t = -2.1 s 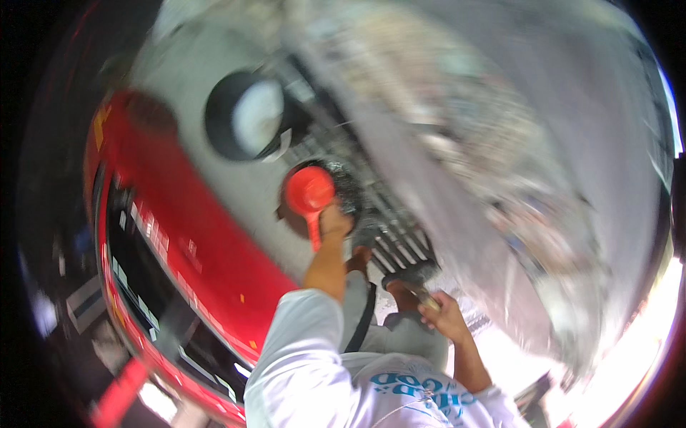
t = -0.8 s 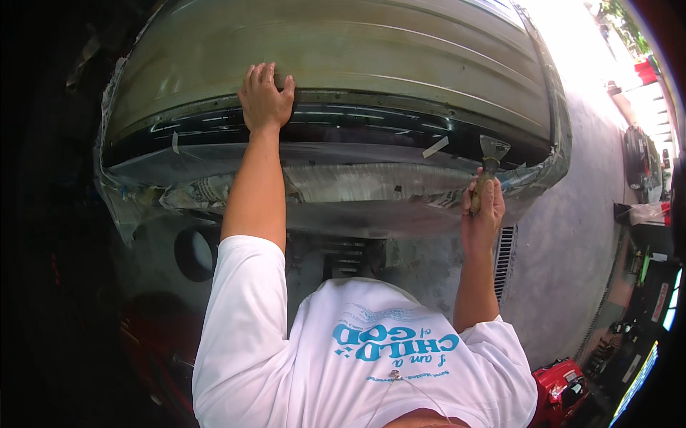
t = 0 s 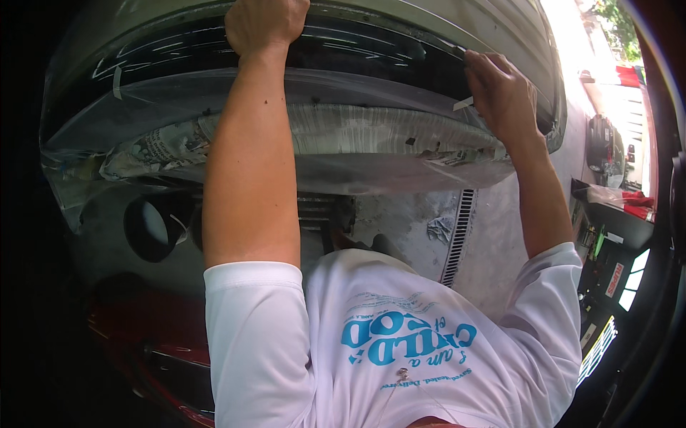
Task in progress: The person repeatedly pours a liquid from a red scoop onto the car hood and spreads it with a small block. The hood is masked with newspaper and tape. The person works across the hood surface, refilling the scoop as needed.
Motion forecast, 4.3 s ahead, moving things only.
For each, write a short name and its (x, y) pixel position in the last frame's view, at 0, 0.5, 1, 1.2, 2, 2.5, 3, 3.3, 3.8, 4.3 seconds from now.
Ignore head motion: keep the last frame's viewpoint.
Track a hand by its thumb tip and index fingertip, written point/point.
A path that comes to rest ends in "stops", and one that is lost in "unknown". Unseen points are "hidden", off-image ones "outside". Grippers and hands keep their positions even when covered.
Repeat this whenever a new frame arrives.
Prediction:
metal scraper with wooden handle: (465, 55) (457, 46) (455, 37) (462, 39) (456, 39) (457, 41) (450, 35) (460, 39) (452, 40) (453, 41)
right hand: (473, 70)/(469, 56) (461, 53)/(462, 49) (462, 38)/(466, 35) (468, 40)/(467, 35) (454, 34)/(461, 29) (461, 47)/(471, 45) (453, 37)/(461, 33) (467, 45)/(472, 39) (457, 42)/(469, 42) (456, 45)/(466, 43)

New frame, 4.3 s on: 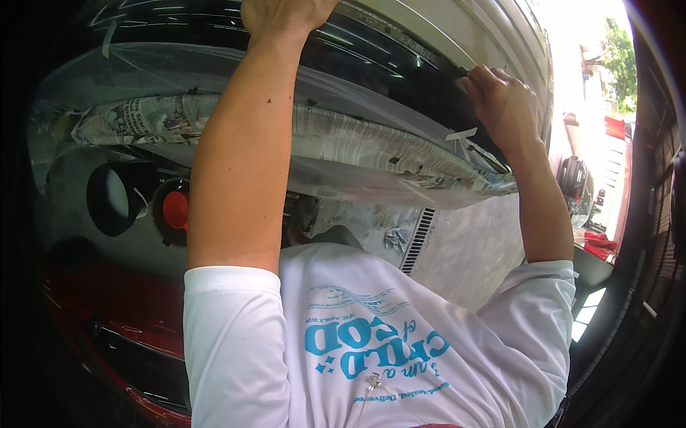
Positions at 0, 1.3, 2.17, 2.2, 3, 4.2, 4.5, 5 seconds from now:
metal scraper with wooden handle: (466, 75) (470, 87) (462, 73) (461, 71) (462, 69) (504, 194) (428, 232) (371, 247)
left hand: outside outside outside outside outside outside (407, 175)/(404, 168) (306, 180)/(309, 184)
right hand: (468, 80)/(478, 81) (473, 101)/(487, 80) (453, 67)/(461, 73) (452, 66)/(461, 72) (451, 64)/(464, 73) (519, 155)/(512, 155) (425, 210)/(422, 213) (353, 238)/(358, 244)

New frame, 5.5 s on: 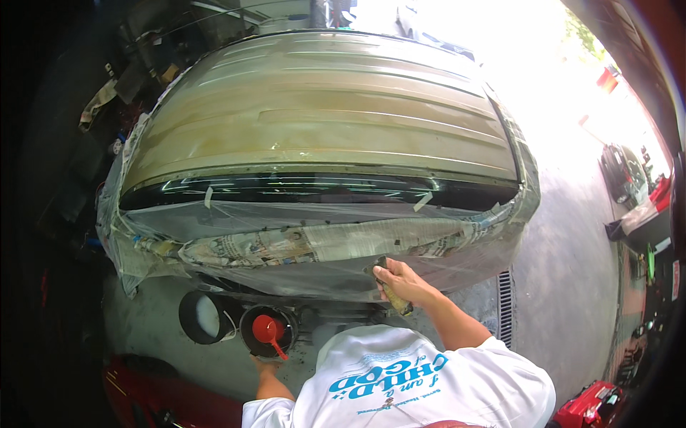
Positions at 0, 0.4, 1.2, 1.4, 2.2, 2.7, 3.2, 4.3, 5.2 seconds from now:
metal scraper with wooden handle: (391, 288) (418, 251) (427, 210) (423, 210) (420, 176) (400, 165) (400, 156) (398, 158) (402, 162)
left hand: (272, 355)/(262, 352) (233, 270)/(212, 268) (272, 159)/(268, 155) (272, 159)/(268, 156) (271, 157)/(261, 145) (275, 153)/(258, 143) stops
right hand: (374, 273)/(379, 279) (420, 247)/(411, 230) (429, 222)/(437, 210) (428, 225)/(430, 211) (427, 183)/(429, 173) (405, 169)/(404, 167) (403, 156)/(403, 150) (401, 159)/(403, 151) (398, 166)/(406, 161)

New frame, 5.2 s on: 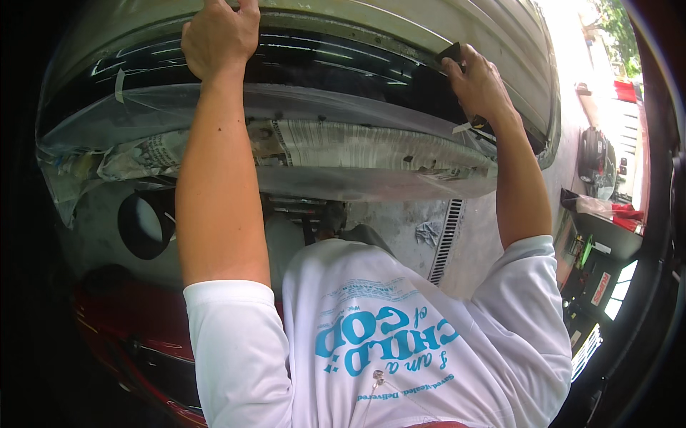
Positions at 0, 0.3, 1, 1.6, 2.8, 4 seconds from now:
metal scraper with wooden handle: (456, 62) (439, 53) (440, 53) (440, 50) (445, 57) (448, 57)
left hand: (242, 0)/outside outside outside outside outside outside
right hand: (451, 66)/(458, 61) (430, 51)/(442, 53) (426, 49)/(440, 50) (428, 46)/(446, 48) (434, 54)/(451, 56) (432, 52)/(449, 54)

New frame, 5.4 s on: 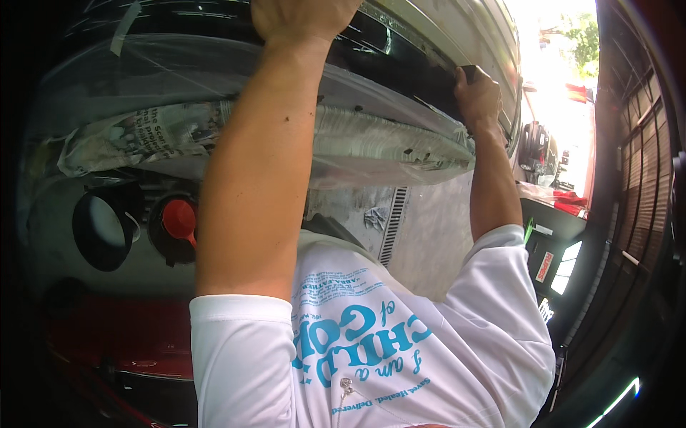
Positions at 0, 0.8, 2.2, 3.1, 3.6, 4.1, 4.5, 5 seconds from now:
metal scraper with wooden handle: (469, 76) (481, 92) (473, 77) (478, 83) (471, 76) stops
right hand: (458, 68)/(470, 75) (470, 78)/(478, 82) (461, 72)/(470, 81) (466, 74)/(475, 81) (459, 71)/(470, 76) stops

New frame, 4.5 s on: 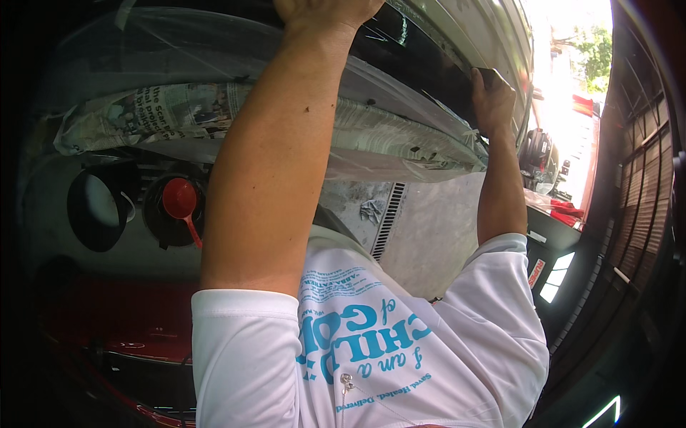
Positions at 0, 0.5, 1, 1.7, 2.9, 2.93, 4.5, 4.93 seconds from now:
metal scraper with wooden handle: (487, 80) (487, 82) (489, 81) (505, 199) (430, 231) (430, 227) (461, 211) (486, 160)
left hand: outside outside outside outside (378, 168)/(368, 166) (355, 162)/(345, 161) outside outside
right hand: (473, 70)/(482, 75) (474, 72)/(482, 74) (476, 73)/(483, 79) (524, 176)/(510, 180) (443, 211)/(431, 217) (446, 209)/(433, 214) (468, 227)/(464, 217) (488, 178)/(489, 166)

